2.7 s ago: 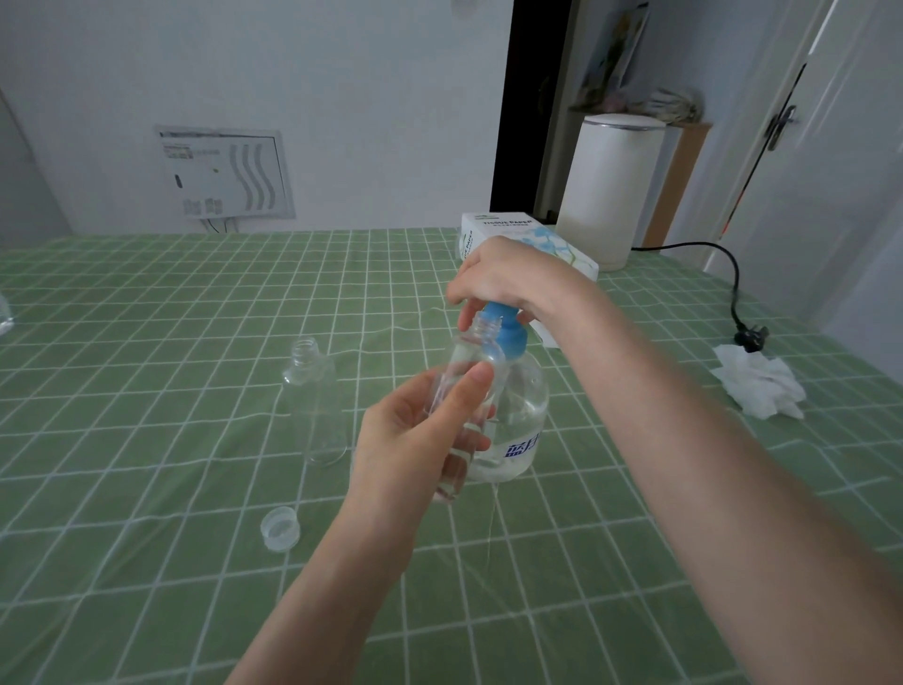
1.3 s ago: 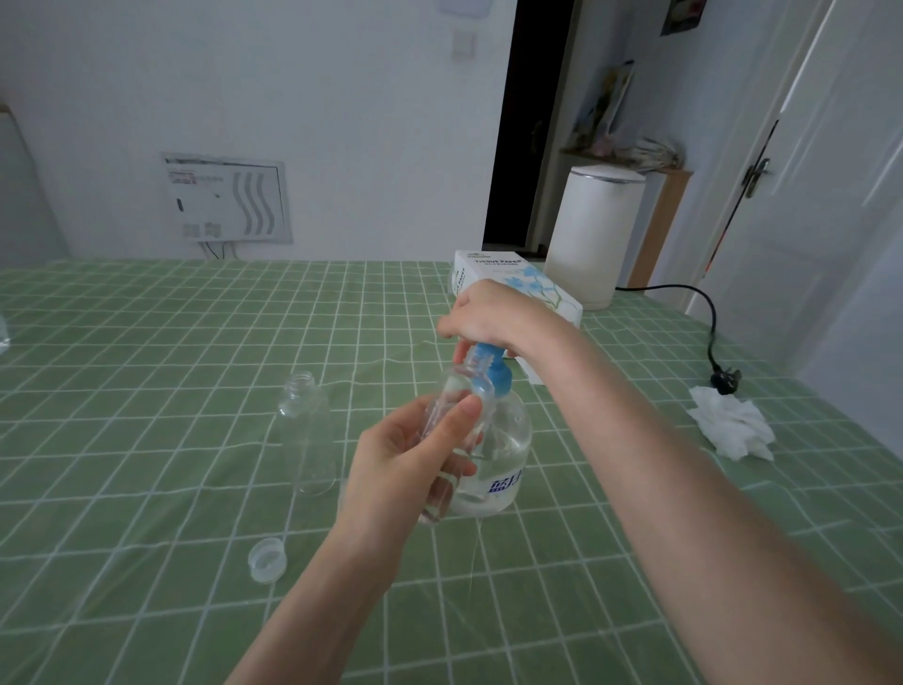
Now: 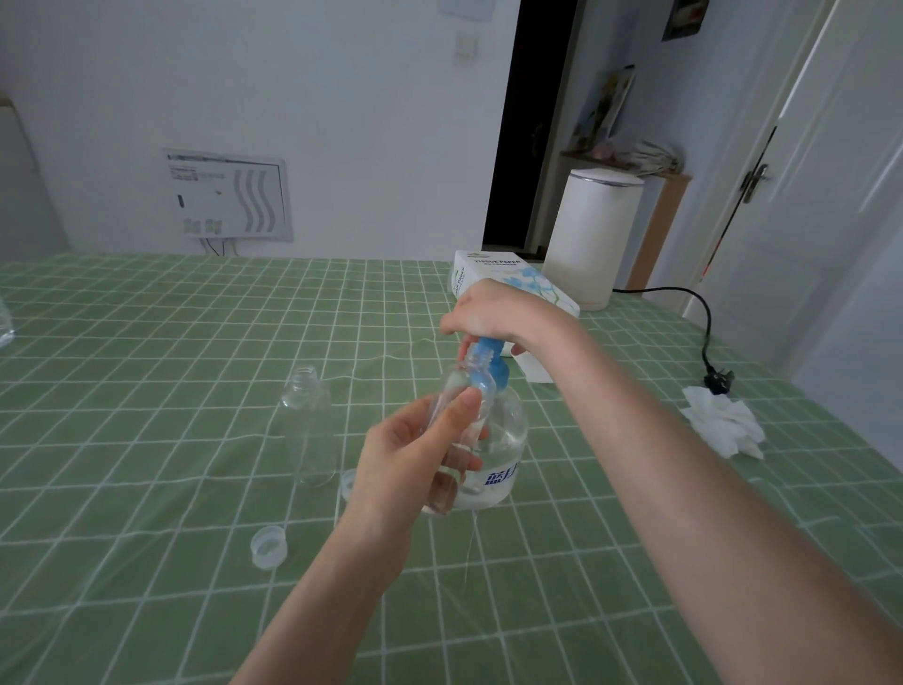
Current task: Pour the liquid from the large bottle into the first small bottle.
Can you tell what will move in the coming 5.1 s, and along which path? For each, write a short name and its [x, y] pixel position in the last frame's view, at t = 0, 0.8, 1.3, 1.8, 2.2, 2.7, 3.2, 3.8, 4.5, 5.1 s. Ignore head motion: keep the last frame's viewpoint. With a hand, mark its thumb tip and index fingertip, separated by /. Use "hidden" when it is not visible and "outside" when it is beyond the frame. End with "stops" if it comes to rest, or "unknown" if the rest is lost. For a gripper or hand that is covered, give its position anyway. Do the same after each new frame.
left hand: [478, 392]/[496, 396] [477, 394]/[494, 400] [475, 395]/[493, 399] [478, 397]/[494, 399] [480, 400]/[491, 412] [478, 399]/[490, 397] [480, 405]/[492, 420] [476, 399]/[490, 391] [477, 404]/[494, 408] [478, 405]/[493, 416]

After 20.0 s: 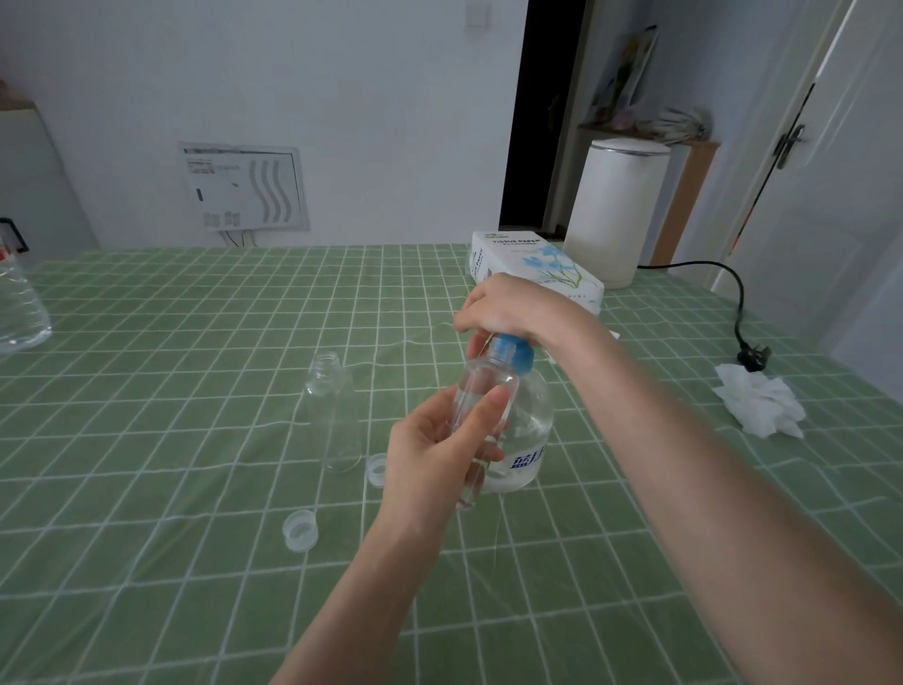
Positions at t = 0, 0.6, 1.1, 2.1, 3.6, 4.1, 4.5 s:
small clear plastic bottle: [480, 419] [480, 420] [480, 418] [478, 421] [417, 434] [187, 459] [202, 462]
large clear bottle with blue pump: [515, 419] [515, 419] [515, 419] [516, 420] [506, 422] [495, 436] [501, 428]
left hand: [508, 391]/[513, 400] [508, 392]/[514, 401] [505, 389]/[516, 393] [507, 394]/[517, 402] [457, 429]/[431, 370] [221, 437]/[202, 399] [228, 451]/[201, 412]
right hand: [450, 326]/[459, 324] [463, 324]/[464, 324] [462, 313]/[463, 317] [460, 326]/[465, 324] [487, 295]/[473, 319] [493, 305]/[471, 335] [501, 302]/[478, 330]

